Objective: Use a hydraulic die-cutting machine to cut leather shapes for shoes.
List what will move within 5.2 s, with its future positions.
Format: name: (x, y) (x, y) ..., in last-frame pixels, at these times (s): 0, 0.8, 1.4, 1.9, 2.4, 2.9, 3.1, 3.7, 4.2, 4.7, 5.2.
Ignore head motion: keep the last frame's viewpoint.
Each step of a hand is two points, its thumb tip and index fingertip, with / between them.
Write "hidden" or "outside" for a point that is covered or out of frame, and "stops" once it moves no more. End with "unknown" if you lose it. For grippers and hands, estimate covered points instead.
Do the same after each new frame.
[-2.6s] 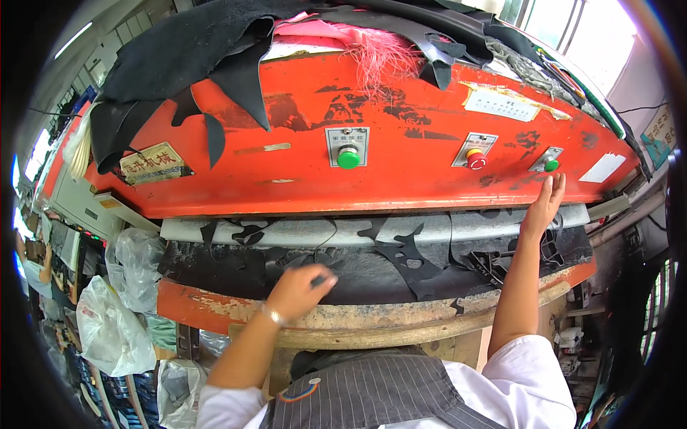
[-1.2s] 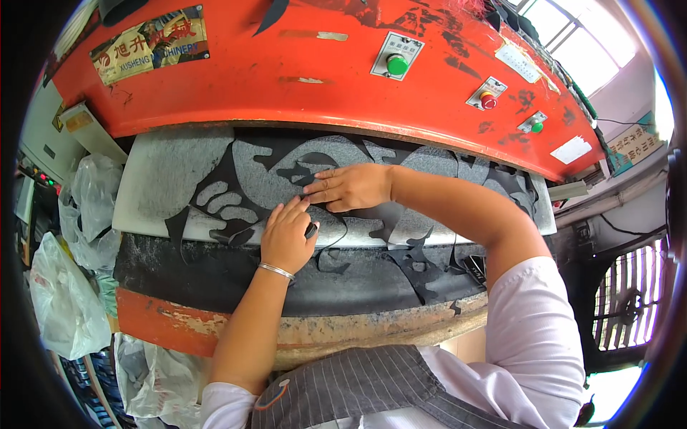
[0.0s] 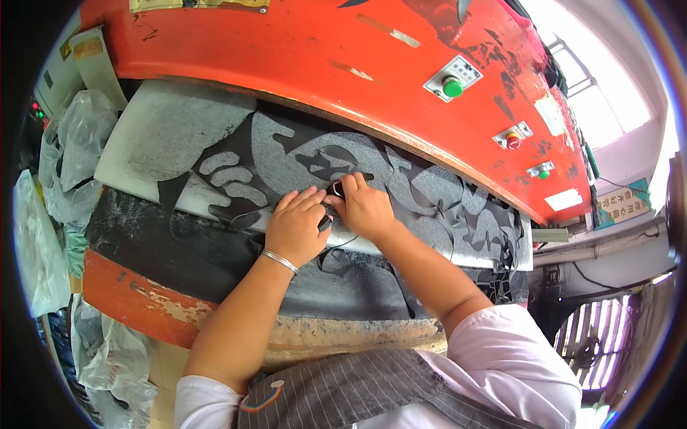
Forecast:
small metal cutting die: (337, 190) (379, 205) (383, 203) (370, 198) (359, 194) (350, 190) (392, 186) (396, 212) (397, 213) (403, 212) (397, 202)
stack of small black leather cut pieces: (324, 223) (316, 224) (334, 192) (387, 253) (312, 347) (351, 247) (349, 249) (376, 260) (375, 268) (382, 239) (400, 260)
left hand: (327, 220)/(320, 213) (322, 220)/(309, 222) (355, 189)/(339, 193) (410, 257)/(379, 253) (322, 348)/(311, 345) (357, 245)/(348, 239) (355, 247)/(346, 242) (384, 263)/(373, 259) (379, 266)/(370, 263) (395, 239)/(382, 234) (415, 261)/(393, 259)
right hand: (329, 200)/(344, 186) (374, 227)/(383, 193) (454, 200)/(482, 182) (548, 222)/(551, 217) (328, 314)/(345, 307) (342, 205)/(356, 190) (389, 179)/(387, 185) (394, 239)/(393, 190) (390, 243)/(393, 210) (428, 222)/(452, 185) (531, 226)/(545, 222)

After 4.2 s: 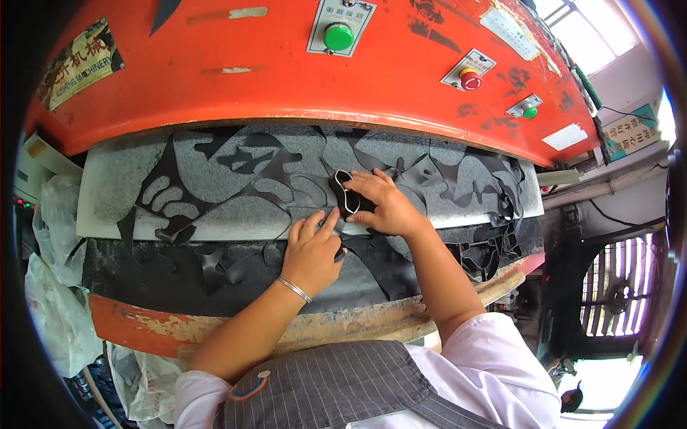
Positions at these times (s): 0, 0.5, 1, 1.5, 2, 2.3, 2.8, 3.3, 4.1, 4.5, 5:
small metal cutting die: (347, 191) (343, 191) (336, 180) (329, 171) (323, 162) (326, 164) (466, 225) (481, 142) (486, 147) (477, 142) (465, 136)
stack of small black leather cut pieces: (339, 254) (324, 227) (316, 258) (292, 339) (283, 343) (291, 301) (394, 165) (377, 184) (355, 153) (310, 114) (394, 299)
left hand: (342, 252)/(332, 250) (340, 224)/(325, 221) (336, 255)/(308, 257) (298, 336)/(285, 340) (290, 337)/(280, 343) (306, 292)/(296, 298) (397, 164)/(395, 153) (387, 180)/(380, 172) (369, 139)/(362, 145) (332, 97)/(314, 115) (408, 294)/(399, 300)
right hand: (351, 223)/(345, 187) (379, 195)/(402, 144) (522, 173)/(541, 164) (313, 347)/(314, 326) (313, 171)/(339, 162) (323, 174)/(330, 166) (464, 234)/(460, 213) (478, 150)/(480, 135) (488, 152)/(503, 135) (514, 128)/(518, 129) (446, 193)/(443, 194)

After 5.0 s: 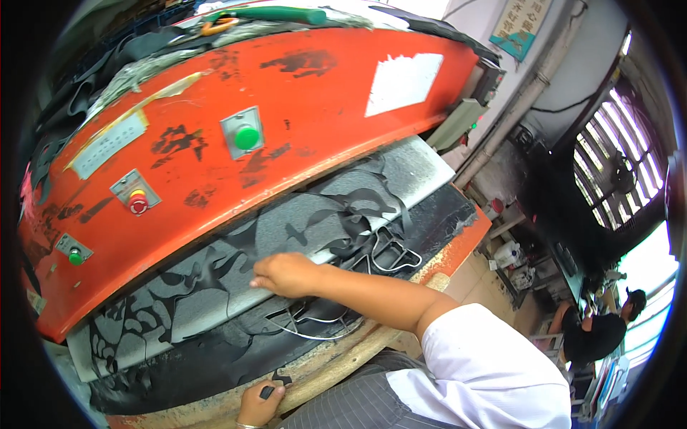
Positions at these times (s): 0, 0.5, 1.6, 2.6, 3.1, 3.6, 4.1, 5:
small metal cutting die: (286, 192) (275, 194) (334, 192) hidden hidden (301, 184) (381, 205) (381, 305)
stack of small black leather cut pieces: (266, 391) (258, 409) (267, 410) (82, 273) (282, 399) (259, 386) (291, 262) (366, 328)
left hand: (277, 385)/(281, 389) (274, 403)/(277, 408) (284, 401)/(286, 410) (80, 264)/(88, 274) (300, 396)/(298, 400) (280, 383)/(279, 389) (304, 252)/(297, 253) (391, 318)/(376, 309)
right hand: (255, 286)/(266, 281) (268, 210)/(279, 194) (345, 205)/(339, 183) (269, 154)/(281, 135) (355, 232)/(359, 227) (297, 196)/(308, 176) (375, 209)/(381, 201) (387, 311)/(386, 300)

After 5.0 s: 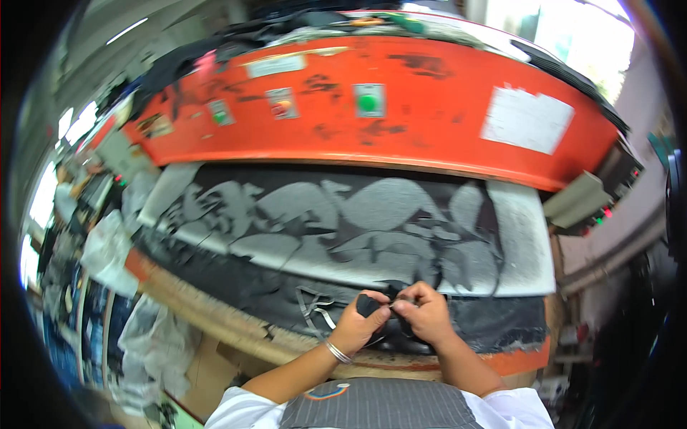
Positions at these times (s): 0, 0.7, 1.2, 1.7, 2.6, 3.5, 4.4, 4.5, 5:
small metal cutting die: (395, 304) (320, 326) hidden hidden (275, 298) (267, 287) (472, 293) (476, 288) (479, 287)
black leather sheet with cutouts: (311, 223) (311, 223) (311, 223) (311, 223) (293, 198) (327, 200) (347, 183) (342, 183) (335, 199)
stack of small black leather cut pieces: (368, 306) (292, 373) outside hidden hidden hidden hidden hidden hidden
left hand: (388, 310)/(386, 299) (286, 381)/(290, 376) outside (172, 394)/(174, 393) (209, 161)/(205, 167) (205, 162)/(202, 157) (473, 186)/(465, 186) (464, 198)/(455, 198) (464, 225)/(465, 204)
right hand: (392, 306)/(400, 300) (301, 345)/(312, 343) (302, 288)/(317, 284) (258, 366)/(265, 356) (334, 189)/(341, 182) (256, 286)/(263, 272) (465, 296)/(473, 281) (467, 289)/(477, 276) (468, 287)/(489, 266)

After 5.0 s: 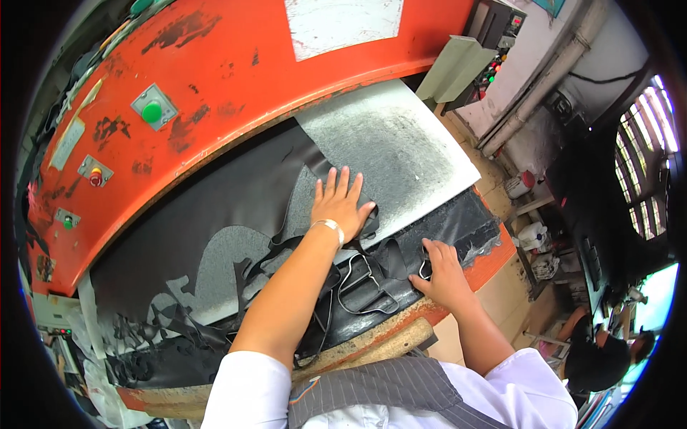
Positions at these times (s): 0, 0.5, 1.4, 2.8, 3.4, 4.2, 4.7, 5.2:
small metal cutting die: (426, 266) (433, 252) (339, 217) (329, 218) (351, 196) (348, 213) (320, 264) hidden
black leather sheet with cutouts: (225, 236) (233, 264) stops
left hand: (371, 207)/(359, 177) (350, 273)/(344, 244) (286, 325)/(278, 302) (266, 390)/(263, 392) (311, 248)/(316, 219) (338, 244)/(341, 223) (108, 307)/(92, 315) (253, 386)/(252, 383)
right hand: (414, 277)/(427, 241) (418, 272)/(429, 226) (344, 241)/(331, 205) (348, 372)/(345, 354) (345, 196)/(345, 184) (354, 242)/(349, 204) (220, 291)/(217, 241) (330, 371)/(334, 348)

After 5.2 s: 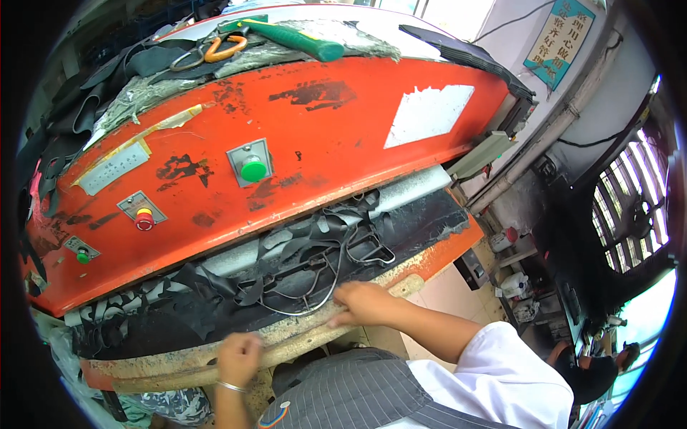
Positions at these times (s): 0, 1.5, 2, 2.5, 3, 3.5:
left hand: (256, 342)/(255, 340) (359, 222)/(360, 203) (336, 213)/(327, 191) (89, 261)/(79, 251) (287, 345)/(284, 341) (283, 345)/(280, 348)
right hand: (336, 324)/(340, 302) (371, 212)/(368, 185) (372, 197)/(380, 170) (240, 169)/(255, 144) (354, 330)/(351, 305) (362, 185)/(378, 184)

